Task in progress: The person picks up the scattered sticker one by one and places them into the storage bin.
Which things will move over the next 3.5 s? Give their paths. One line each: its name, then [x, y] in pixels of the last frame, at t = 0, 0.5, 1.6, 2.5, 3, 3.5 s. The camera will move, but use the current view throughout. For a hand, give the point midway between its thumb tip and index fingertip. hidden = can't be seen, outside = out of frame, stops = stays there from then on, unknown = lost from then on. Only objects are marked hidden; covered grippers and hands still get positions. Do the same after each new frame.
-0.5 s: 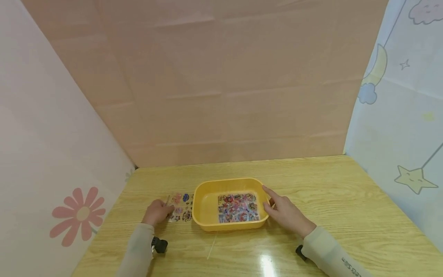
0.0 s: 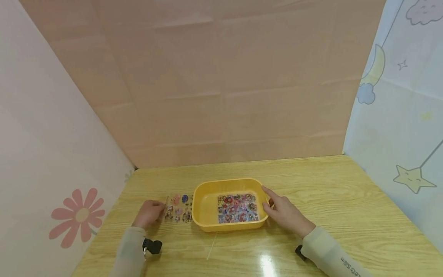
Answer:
clear cartoon sticker sheet: [179, 209] [174, 197] [196, 187] [226, 197] [230, 203] [233, 206]
left hand: [165, 208] [158, 201] [180, 189] [214, 200] [218, 204] [222, 209]

